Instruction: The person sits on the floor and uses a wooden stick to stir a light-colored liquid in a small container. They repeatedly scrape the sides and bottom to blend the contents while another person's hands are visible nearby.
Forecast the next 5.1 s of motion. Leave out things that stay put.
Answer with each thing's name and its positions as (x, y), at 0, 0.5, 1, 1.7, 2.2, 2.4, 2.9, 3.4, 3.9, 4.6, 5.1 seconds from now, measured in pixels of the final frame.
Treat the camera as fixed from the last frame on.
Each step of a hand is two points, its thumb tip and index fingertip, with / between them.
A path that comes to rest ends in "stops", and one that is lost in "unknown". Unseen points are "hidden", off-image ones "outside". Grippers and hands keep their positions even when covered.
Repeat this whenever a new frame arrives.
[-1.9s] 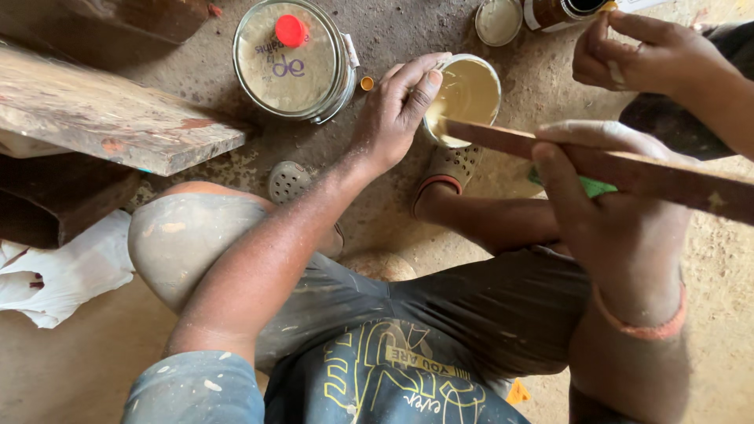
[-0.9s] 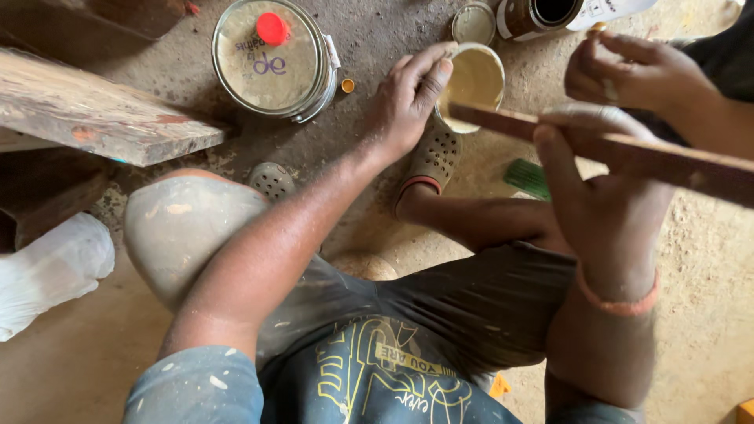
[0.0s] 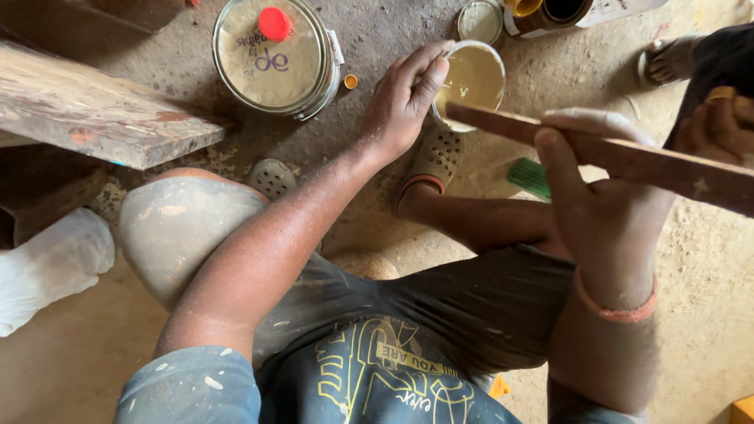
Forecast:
small white paint container: (469, 85) (467, 77) (466, 74) (467, 71) (467, 67) (466, 68) (465, 68) (466, 66) (466, 62) stops
left hand: (442, 61)/(449, 39) (439, 58)/(445, 34) (434, 57)/(444, 33) (433, 55)/(439, 27) (430, 56)/(437, 24) (431, 55)/(438, 24) (434, 47)/(442, 17) (432, 51)/(438, 20) (429, 52)/(434, 18) (434, 41)/(441, 5) (437, 31)/outside
right hand: (552, 134)/(562, 125) (573, 134)/(573, 125) (570, 139)/(569, 127) (567, 137)/(568, 125) (567, 137)/(565, 127) (566, 137)/(566, 128) (563, 135)/(565, 129) (565, 138)/(565, 125) (563, 134)/(561, 127) (560, 138)/(559, 125) (554, 134)/(554, 124)

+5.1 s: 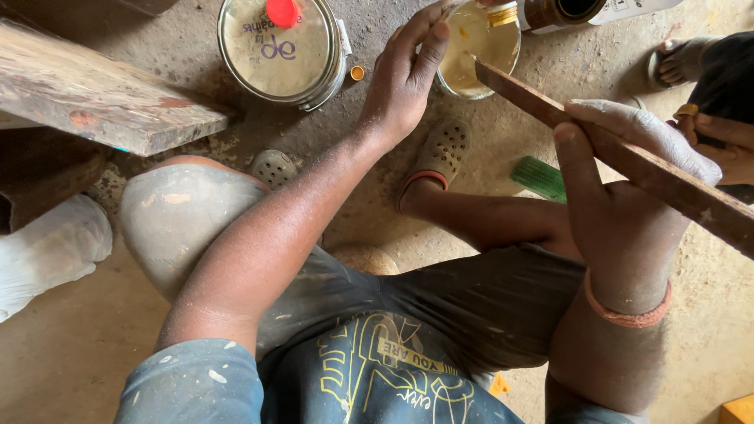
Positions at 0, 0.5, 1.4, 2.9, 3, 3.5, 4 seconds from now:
wooden stirring stick: (624, 159) (621, 159) (619, 161) (614, 168) (613, 170) (625, 127) (622, 153)
left hand: (454, 18)/outside (445, 30)/outside (440, 29)/outside (437, 22)/(447, 10) (438, 25)/outside stops
right hand: (572, 130)/(573, 119) (567, 128)/(569, 118) (562, 131)/(568, 120) (558, 140)/(562, 127) (556, 139)/(562, 124) (570, 119)/(568, 102) (562, 107)/(566, 107)

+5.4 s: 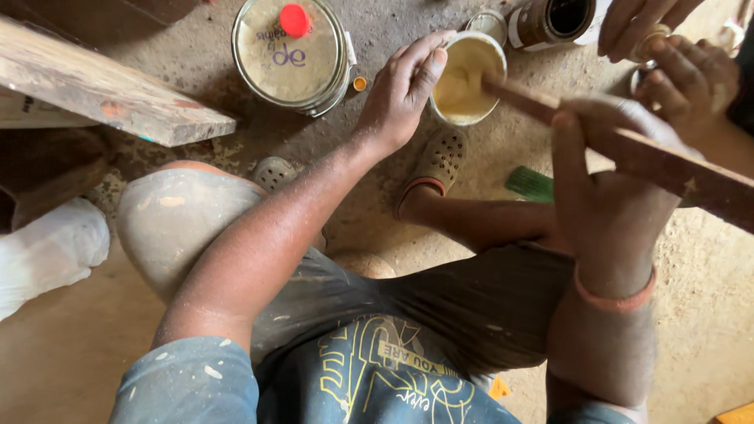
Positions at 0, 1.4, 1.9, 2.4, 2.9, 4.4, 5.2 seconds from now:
wooden stirring stick: (624, 146) (616, 141) (596, 169) (617, 161) (615, 155) (603, 168) (619, 152)
small white paint container: (467, 78) (467, 86) (462, 96) stops
left hand: (441, 57)/(449, 33) (446, 59)/(453, 44) (452, 64)/(454, 51) (447, 60)/(455, 51) (452, 67)/(457, 56) (452, 62)/(456, 52) (449, 62)/(458, 51)
right hand: (564, 127)/(561, 123) (551, 128)/(559, 122) (533, 144)/(547, 128) (538, 132)/(550, 126) (544, 144)/(554, 131) (539, 137)/(547, 127) (560, 122)/(562, 114)

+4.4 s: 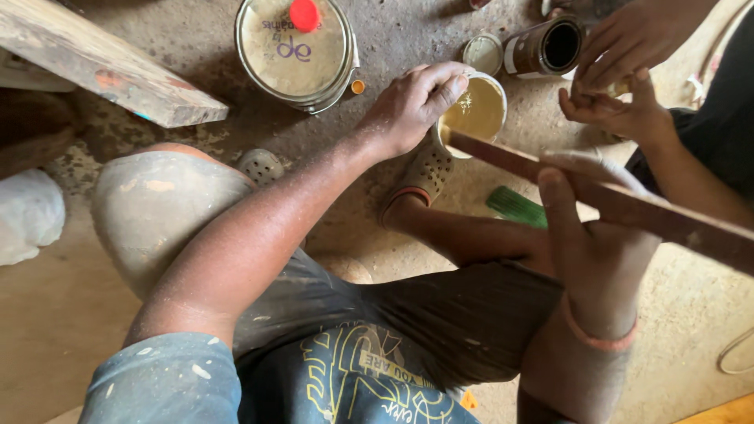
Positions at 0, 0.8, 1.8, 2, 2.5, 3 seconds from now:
wooden stirring stick: (607, 198) (623, 185) (612, 189) (621, 177) (639, 194) (640, 193)
right hand: (549, 162)/(559, 154) (571, 151)/(575, 144) (564, 147)/(563, 142) (569, 145)/(573, 137) (553, 153)/(558, 142) (570, 143)/(570, 146)

